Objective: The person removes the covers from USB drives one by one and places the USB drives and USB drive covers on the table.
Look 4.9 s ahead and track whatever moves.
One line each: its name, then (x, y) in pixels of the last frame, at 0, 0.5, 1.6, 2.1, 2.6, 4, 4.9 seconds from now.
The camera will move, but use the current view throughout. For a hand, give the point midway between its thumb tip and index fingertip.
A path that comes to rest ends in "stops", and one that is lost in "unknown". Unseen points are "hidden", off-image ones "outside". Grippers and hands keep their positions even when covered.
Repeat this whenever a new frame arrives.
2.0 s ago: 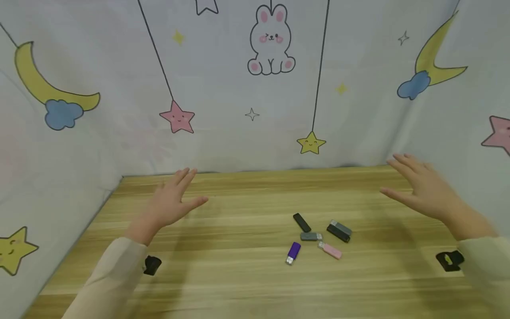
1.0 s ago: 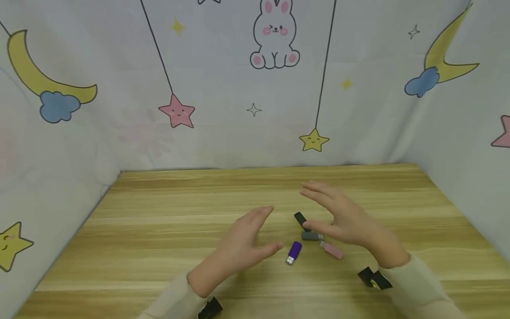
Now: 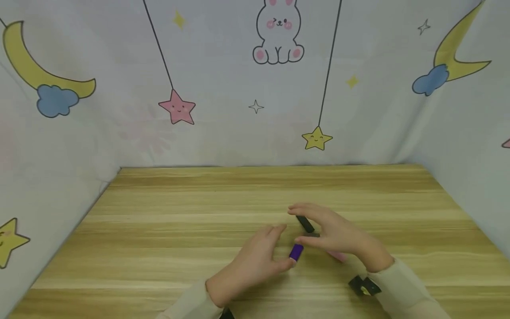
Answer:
purple USB drive: (296, 253) (296, 253) (295, 251) (295, 250) (294, 249) (295, 232) (281, 222)
clear USB cover: hidden hidden (291, 260) (289, 257) (287, 255) (283, 235) (275, 225)
left hand: (285, 241) (285, 249) (285, 260) (283, 259) (281, 257) (280, 236) (273, 226)
right hand: (288, 225) (288, 236) (290, 250) (290, 251) (288, 250) (287, 234) (275, 224)

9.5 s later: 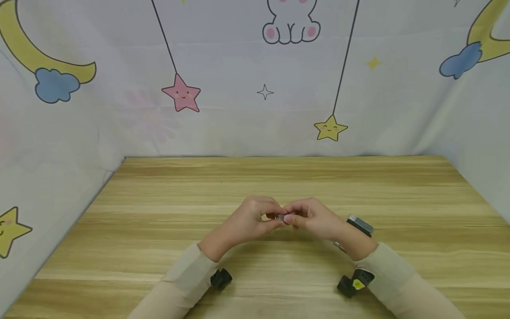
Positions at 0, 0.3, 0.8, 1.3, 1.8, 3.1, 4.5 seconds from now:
purple USB drive: (286, 216) (286, 216) (285, 213) (281, 194) (266, 176) (244, 178) (245, 187)
clear USB cover: (278, 216) (278, 216) (277, 212) (260, 192) (246, 172) (232, 175) (231, 185)
left hand: (281, 219) (281, 218) (278, 214) (259, 193) (246, 172) (230, 174) (229, 184)
right hand: (277, 217) (277, 217) (277, 212) (273, 193) (255, 170) (238, 173) (241, 184)

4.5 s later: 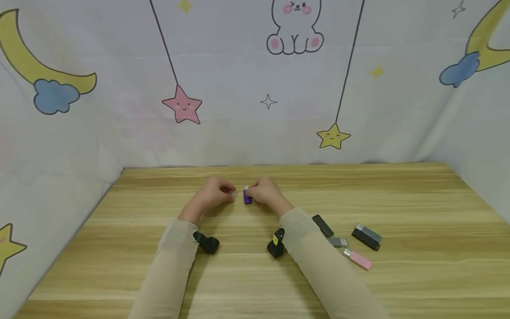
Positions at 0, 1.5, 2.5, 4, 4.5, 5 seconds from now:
black USB drive: hidden hidden hidden (322, 229) (316, 231) (312, 234)
black USB cover: hidden hidden (317, 221) (315, 221) (309, 226) (304, 228)
left hand: (232, 193) (230, 193) (280, 198) (303, 219) (302, 225) (300, 232)
right hand: (244, 193) (247, 191) (305, 192) (312, 224) (308, 230) (306, 233)

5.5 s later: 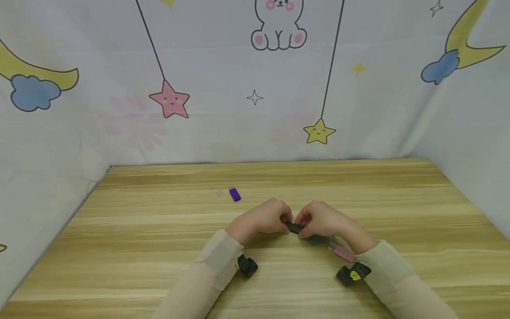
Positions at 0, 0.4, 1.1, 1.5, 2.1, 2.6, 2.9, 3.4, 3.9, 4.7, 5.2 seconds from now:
black USB drive: (297, 229) (297, 227) (295, 210) (295, 206) (294, 204) (297, 211) (299, 213) (298, 219) (299, 221) (298, 219) (297, 218)
black USB cover: (289, 225) (288, 224) (285, 209) (285, 208) (298, 197) (296, 198) (295, 201) (291, 207) (289, 212) (286, 212) (284, 210)
left hand: (283, 228) (283, 226) (280, 212) (280, 211) (283, 213) (283, 207) (284, 205) (286, 208) (287, 213) stops
right hand: (293, 231) (294, 228) (291, 212) (290, 205) (291, 199) (289, 200) (289, 202) (286, 211) stops

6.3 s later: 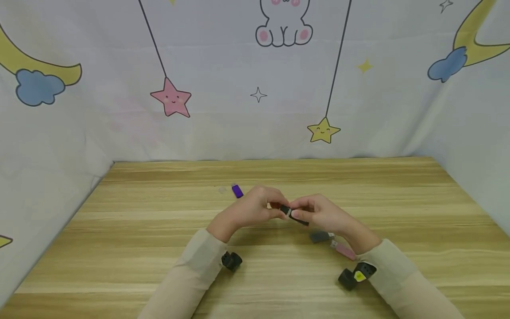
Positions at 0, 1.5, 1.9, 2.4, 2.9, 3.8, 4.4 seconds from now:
black USB drive: (300, 219) (287, 177) (281, 178) (277, 183) (276, 186) (277, 190) (277, 191)
black USB cover: (284, 209) (265, 173) (263, 176) (259, 180) (260, 182) stops
left hand: (285, 213) (264, 174) (260, 177) (256, 181) stops
right hand: (284, 211) (275, 169) (271, 172) (269, 178) (268, 181) (268, 184) (269, 185)

